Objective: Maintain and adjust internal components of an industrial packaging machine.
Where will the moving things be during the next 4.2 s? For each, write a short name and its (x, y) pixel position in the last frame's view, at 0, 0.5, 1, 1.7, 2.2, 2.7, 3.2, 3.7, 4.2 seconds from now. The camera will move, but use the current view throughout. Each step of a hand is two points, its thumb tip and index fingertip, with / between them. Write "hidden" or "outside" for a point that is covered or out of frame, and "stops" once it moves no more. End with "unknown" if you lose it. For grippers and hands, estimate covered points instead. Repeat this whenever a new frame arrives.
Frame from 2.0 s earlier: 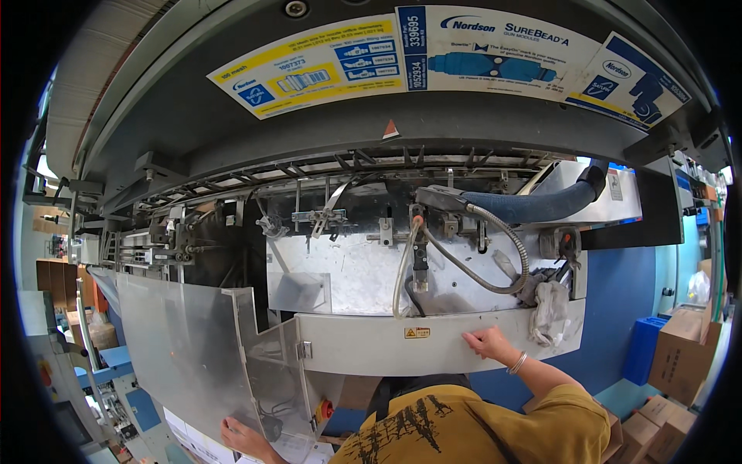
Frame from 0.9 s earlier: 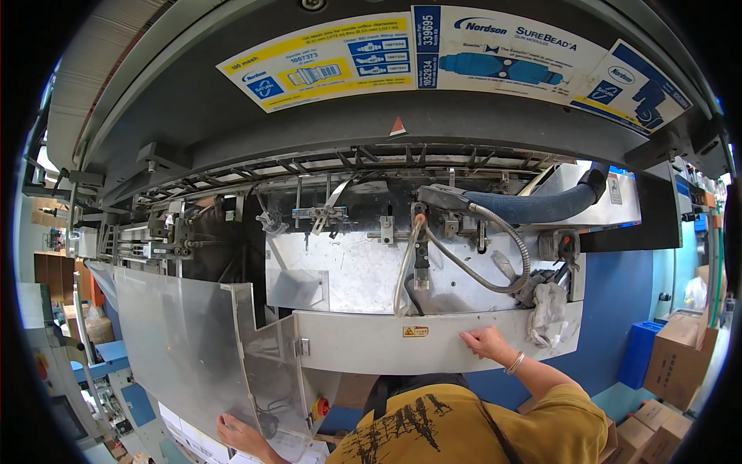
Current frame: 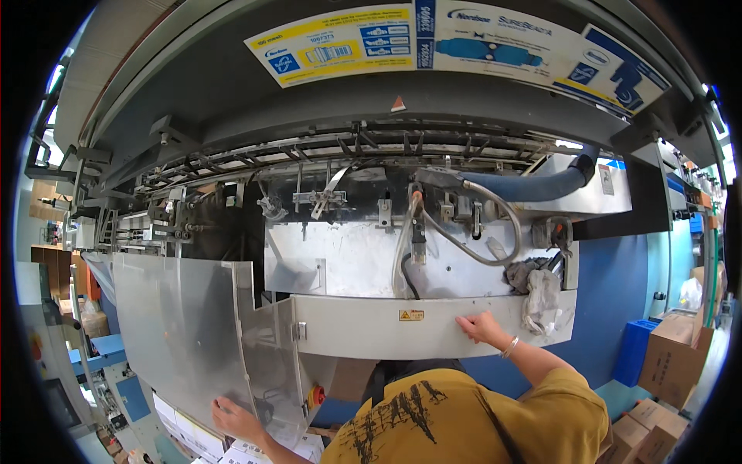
left hand: (219, 400)/(214, 402) (216, 390)/(210, 396) (212, 386)/(207, 395) stops

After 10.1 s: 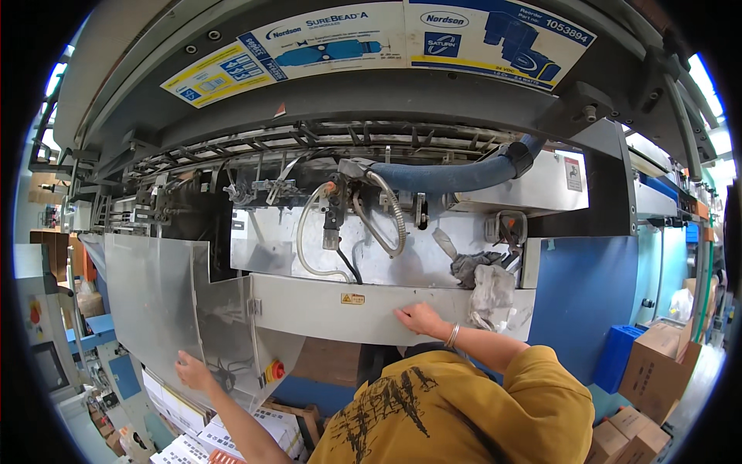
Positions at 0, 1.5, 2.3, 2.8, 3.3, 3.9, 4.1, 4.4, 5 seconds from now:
left hand: (180, 352)/(177, 363) (74, 327)/(75, 320) (78, 328)/(78, 326) (77, 328)/(78, 325) (77, 328)/(79, 322) (78, 327)/(79, 324) (78, 327)/(79, 323) (77, 328)/(78, 322) (104, 349)/(104, 330)
right hand: (397, 312)/(407, 322) (57, 327)/(44, 324) (55, 327)/(45, 321) (63, 338)/(50, 336) (60, 339)/(44, 325) (59, 340)/(44, 325) (59, 340)/(44, 326) (63, 341)/(46, 331) (91, 383)/(88, 374)

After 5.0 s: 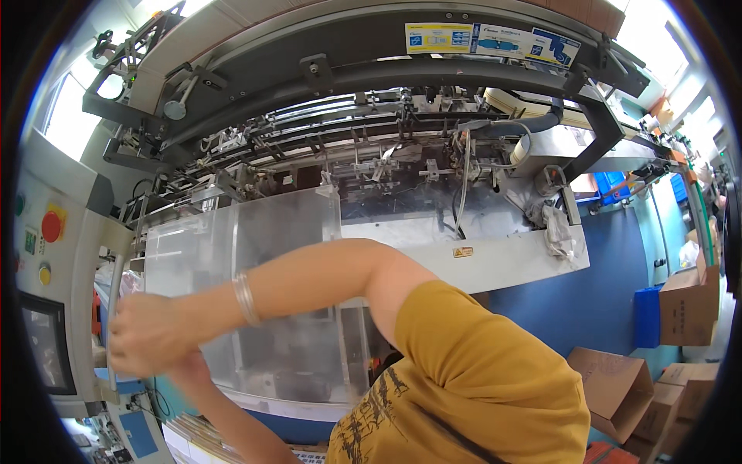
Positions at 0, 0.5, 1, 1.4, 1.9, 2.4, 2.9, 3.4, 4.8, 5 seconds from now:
black-handled hand tool: hidden (558, 203) (558, 203) (558, 203) (558, 203) (558, 203) (558, 203) (558, 203) (571, 207) (577, 207)
left hand: (152, 341)/(152, 321) (380, 318)/(381, 307) (389, 297)/(398, 291) (394, 308)/(399, 307) (409, 322)/(403, 330) (409, 327)/(403, 331) (414, 326)/(409, 326) (411, 325)/(405, 324) (396, 305)/(399, 309) (387, 311)/(392, 313)
right hand: (133, 373)/(131, 351) (396, 303)/(376, 303) (515, 252)/(510, 249) (529, 239)/(530, 235) (531, 236)/(529, 222) (531, 239)/(528, 234) (530, 255)/(526, 252) (539, 243)/(537, 240) (579, 215)/(579, 215) (579, 214)/(579, 219)

